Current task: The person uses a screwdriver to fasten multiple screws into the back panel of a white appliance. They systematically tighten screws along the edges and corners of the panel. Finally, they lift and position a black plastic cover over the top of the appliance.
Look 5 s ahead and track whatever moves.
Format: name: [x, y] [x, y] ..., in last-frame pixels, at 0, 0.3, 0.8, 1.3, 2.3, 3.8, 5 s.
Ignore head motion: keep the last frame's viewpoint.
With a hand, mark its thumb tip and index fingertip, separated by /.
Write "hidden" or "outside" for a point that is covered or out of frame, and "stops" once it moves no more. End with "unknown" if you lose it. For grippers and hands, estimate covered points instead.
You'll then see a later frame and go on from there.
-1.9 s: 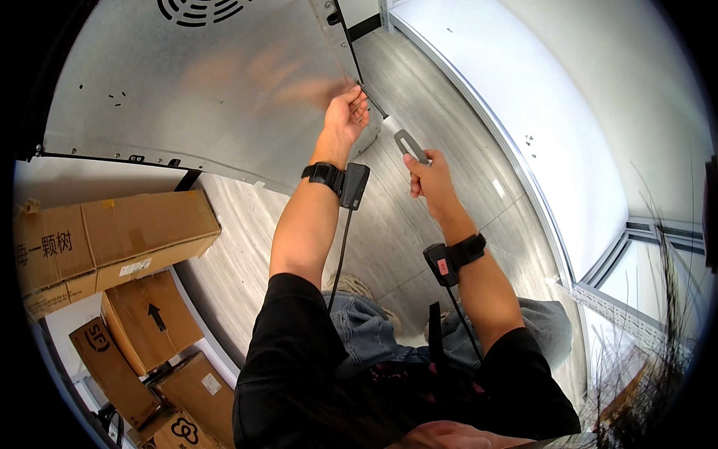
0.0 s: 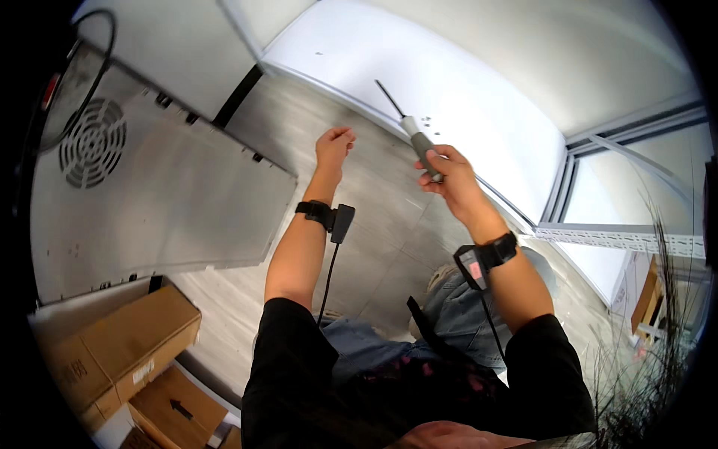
gray and white screwdriver: [413, 131] [507, 110] [514, 98] [451, 128] [345, 200] [249, 315] [237, 313]
small metal screw: hidden hidden [423, 110] [371, 111] [278, 201] [217, 283] [204, 274]
left hand: [356, 133]/[355, 131] [428, 124]/[425, 119] [431, 112]/[428, 110] [365, 112]/[373, 110] [274, 203]/[280, 199] [213, 284]/[217, 277] [202, 276]/[208, 270]
right hand: [436, 151]/[432, 153] [517, 126]/[511, 131] [524, 113]/[517, 117] [470, 144]/[471, 136] [372, 207]/[372, 194] [262, 326]/[268, 314] [248, 326]/[254, 316]

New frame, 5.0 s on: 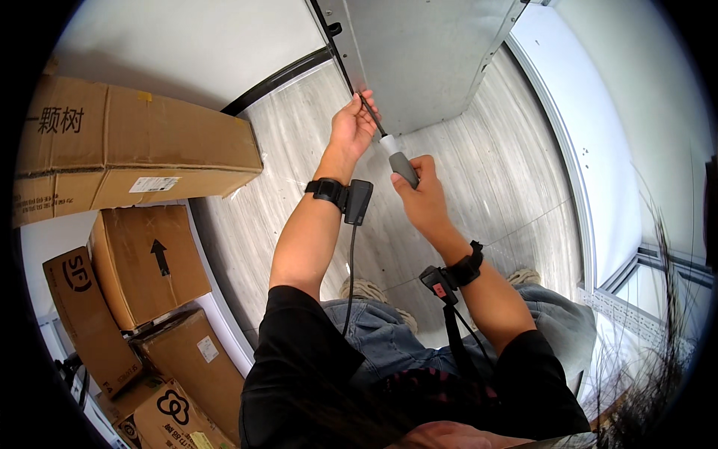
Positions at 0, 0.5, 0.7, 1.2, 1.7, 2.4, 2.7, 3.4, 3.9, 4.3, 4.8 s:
right hand: [396, 176]/[411, 169] [393, 171]/[398, 171] [402, 166]/[393, 174] [398, 167]/[393, 174] [400, 163]/[395, 172] [394, 167]/[390, 176] [393, 165]/[388, 174] [390, 159]/[384, 172] [388, 159]/[386, 171] [397, 152]/[387, 168] [391, 158]/[385, 170]

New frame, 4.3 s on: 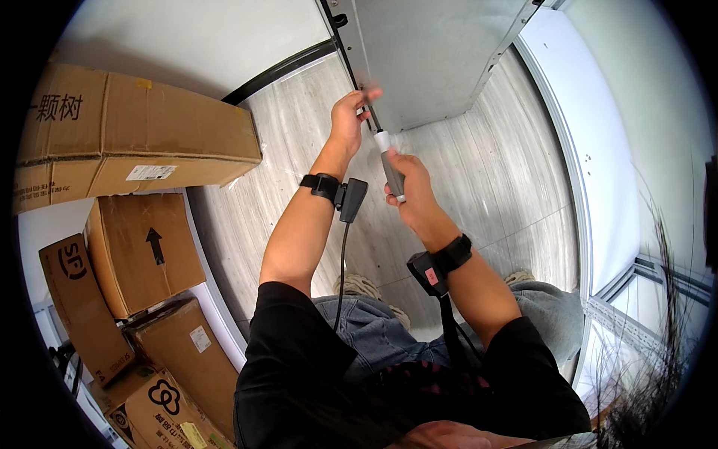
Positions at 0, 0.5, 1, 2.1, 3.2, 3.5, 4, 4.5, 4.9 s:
gray and white screwdriver: [385, 147] [383, 149] [390, 147] [411, 146] [647, 163] [646, 158] [616, 141] [572, 154] [532, 168]
small metal screw: hidden hidden hidden hidden [589, 140] [586, 137] [570, 96] [504, 96] [454, 113]
left hand: [359, 92]/[371, 94] [359, 92]/[371, 93] [361, 93]/[374, 93] [365, 96]/[377, 91] [590, 146]/[587, 136] [589, 143]/[586, 138] [568, 96]/[571, 98] [498, 92]/[505, 97] [449, 110]/[457, 114]
right hand: [398, 148]/[387, 164] [391, 154]/[385, 165] [404, 146]/[391, 162] [415, 157]/[413, 160] [650, 168]/[643, 170] [648, 162]/[641, 164] [620, 151]/[614, 151] [579, 170]/[575, 166] [542, 186]/[545, 177]

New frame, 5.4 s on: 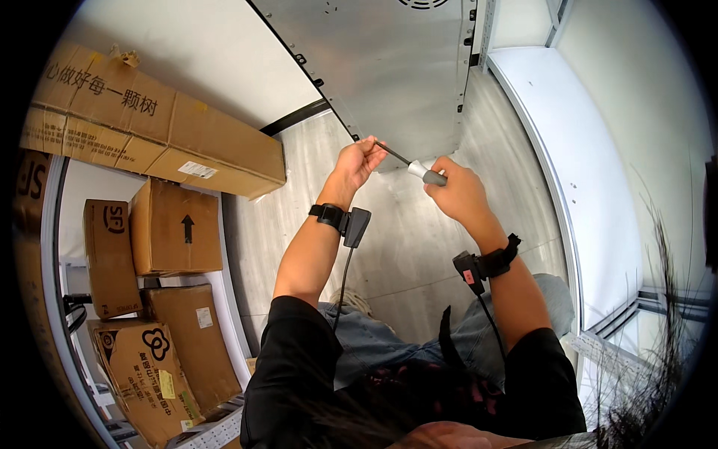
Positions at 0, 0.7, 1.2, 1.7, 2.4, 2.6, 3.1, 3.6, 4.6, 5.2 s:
gray and white screwdriver: [421, 171] [364, 172] [345, 151] [345, 146] stops
small metal screw: [374, 140] [343, 122] [330, 103] stops
left hand: [370, 137]/[377, 140] [340, 119]/[348, 123] [327, 108]/[335, 105] [330, 107]/[338, 101] [328, 106]/[337, 102] [330, 107]/[341, 107] [334, 106]/[341, 116] stops
right hand: [432, 186]/[438, 178] [364, 182]/[374, 181] [341, 162]/[352, 162] [342, 155]/[353, 156] [339, 152]/[348, 154] [337, 148]/[345, 152] [332, 159]/[345, 160] [333, 154]/[345, 162] [344, 151]/[346, 164] [346, 151]/[343, 163]

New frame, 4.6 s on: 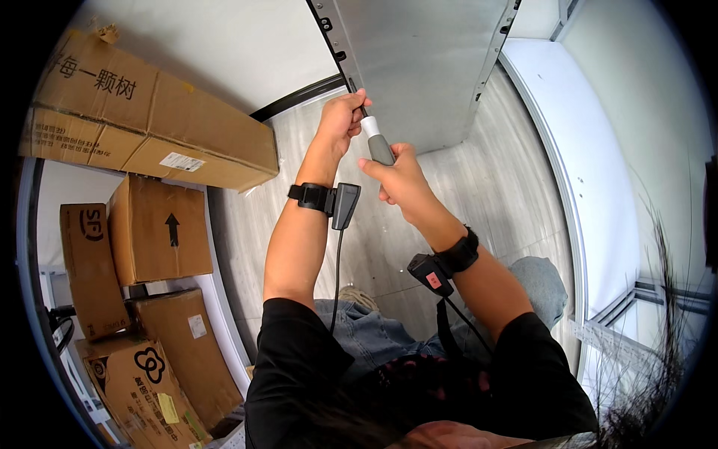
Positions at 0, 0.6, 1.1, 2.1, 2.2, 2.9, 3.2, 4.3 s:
gray and white screwdriver: [372, 134] [373, 132] [372, 132] [620, 134] [625, 139] [613, 133] [586, 120] [533, 129]
small metal screw: hidden hidden hidden hidden hidden hidden [541, 112] [487, 99]
left hand: [360, 90]/[369, 102] [360, 91]/[365, 101] [363, 89]/[363, 102] [569, 157]/[569, 152] [572, 163]/[572, 156] [572, 152]/[571, 156] [540, 109]/[541, 112] [483, 94]/[489, 99]
right hand: [377, 145]/[374, 159] [381, 145]/[371, 159] [387, 145]/[369, 163] [624, 142]/[614, 145] [628, 148]/[619, 150] [618, 141]/[610, 142] [593, 131]/[584, 132] [541, 142]/[539, 138]

